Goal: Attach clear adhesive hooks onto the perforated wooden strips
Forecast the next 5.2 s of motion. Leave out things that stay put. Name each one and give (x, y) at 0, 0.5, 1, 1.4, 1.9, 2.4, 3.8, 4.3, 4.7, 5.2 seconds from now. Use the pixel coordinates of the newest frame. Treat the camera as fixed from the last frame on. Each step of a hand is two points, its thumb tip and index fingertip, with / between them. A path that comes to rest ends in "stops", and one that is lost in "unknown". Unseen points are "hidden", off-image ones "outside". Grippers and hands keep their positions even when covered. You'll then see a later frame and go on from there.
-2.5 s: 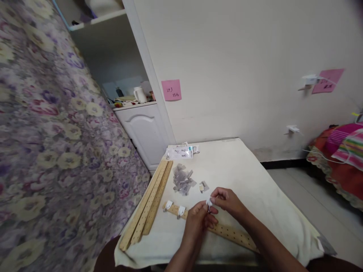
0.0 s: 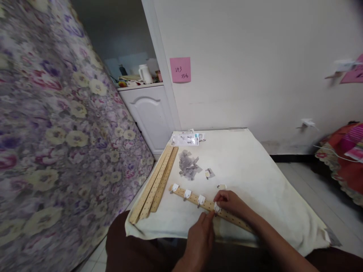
white adhesive hook: (222, 187) (222, 187) (222, 187) (222, 187) (222, 187) (222, 187) (223, 184) (218, 195) (215, 200) (222, 204)
left hand: (211, 228)/(216, 211) (210, 228)/(217, 210) (211, 227)/(217, 210) (210, 226)/(218, 209) (210, 224)/(218, 209) (209, 223)/(218, 209) (209, 220)/(213, 206) (218, 203)/(218, 191) (216, 201)/(216, 208) (224, 206)/(222, 202)
right hand: (220, 205)/(216, 204) (220, 205)/(216, 204) (220, 205)/(216, 204) (220, 205)/(217, 204) (220, 205)/(217, 204) (220, 210)/(217, 205) (224, 188)/(224, 187) (223, 195)/(220, 199) (221, 199)/(221, 199) (229, 207)/(228, 205)

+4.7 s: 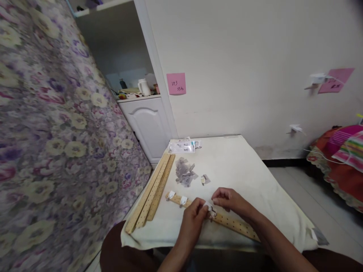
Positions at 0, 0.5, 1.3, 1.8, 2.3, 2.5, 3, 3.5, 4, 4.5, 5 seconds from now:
white adhesive hook: (208, 205) (214, 208) (232, 216) stops
left hand: (209, 205)/(209, 212) (216, 209)/(214, 207) (227, 253)/(234, 255) (225, 243)/(230, 242) (224, 239)/(231, 223) (223, 238)/(231, 222) (223, 239)/(231, 222) (223, 239)/(232, 222) (223, 238)/(232, 223) (222, 238)/(229, 220) (208, 199)/(212, 198)
right hand: (213, 203)/(214, 204) (220, 210)/(220, 209) (234, 215)/(234, 214) (234, 217)/(234, 216) (234, 216)/(235, 217) (234, 216)/(235, 217) (234, 217)/(235, 217) (234, 221)/(234, 218) (234, 222)/(234, 218) (235, 215)/(234, 214) (235, 203)/(234, 202)

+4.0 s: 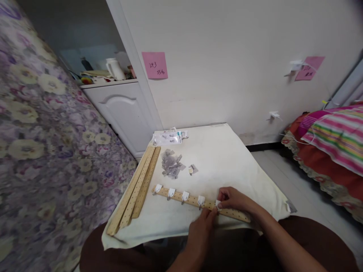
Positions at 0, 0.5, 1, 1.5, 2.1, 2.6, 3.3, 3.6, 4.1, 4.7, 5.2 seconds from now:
white adhesive hook: (191, 170) (191, 170) (191, 170) (191, 167) (216, 179) (220, 184) (217, 191) (216, 191) (217, 192) (224, 189) (242, 204)
left hand: (211, 224)/(218, 209) (210, 224)/(216, 206) (196, 190)/(199, 188) (188, 173)/(191, 173) (216, 184)/(214, 185) (219, 190)/(216, 190) (219, 186)/(214, 190) (217, 186)/(212, 190) (218, 189)/(214, 194) (225, 196)/(221, 197) (236, 239)/(240, 238)
right hand: (220, 207)/(220, 204) (221, 202)/(220, 200) (221, 190)/(220, 189) (222, 187)/(221, 187) (224, 181)/(218, 174) (222, 184)/(222, 182) (221, 183)/(218, 186) (223, 184)/(220, 184) (218, 194)/(220, 193) (227, 185)/(223, 184) (242, 202)/(240, 200)

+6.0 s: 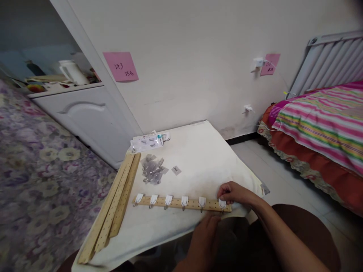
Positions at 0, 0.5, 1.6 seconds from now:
left hand: (215, 232)/(224, 222) (212, 229)/(221, 210) (212, 224)/(221, 207)

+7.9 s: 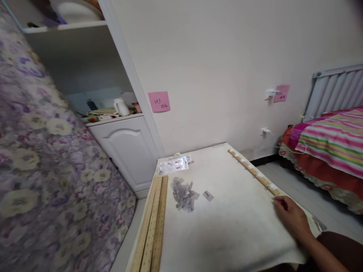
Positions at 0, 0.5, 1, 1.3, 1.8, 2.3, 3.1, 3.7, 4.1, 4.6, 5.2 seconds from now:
bare perforated wooden strip: (161, 221) (161, 221) (161, 221) (161, 221) (163, 218) (165, 215) (172, 216) (197, 226) (215, 233) (221, 228) (215, 223)

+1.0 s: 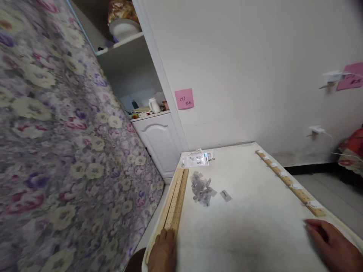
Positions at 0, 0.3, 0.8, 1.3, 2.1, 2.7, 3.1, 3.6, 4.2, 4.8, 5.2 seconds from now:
bare perforated wooden strip: (180, 202) (180, 202) (181, 203) (182, 201) (187, 203) (210, 218) (228, 230) (234, 227) (228, 221) stops
left hand: (169, 247)/(172, 234) (168, 245)/(173, 236) (176, 240)/(178, 234) (181, 229)/(179, 229) (190, 229)/(194, 232) unknown

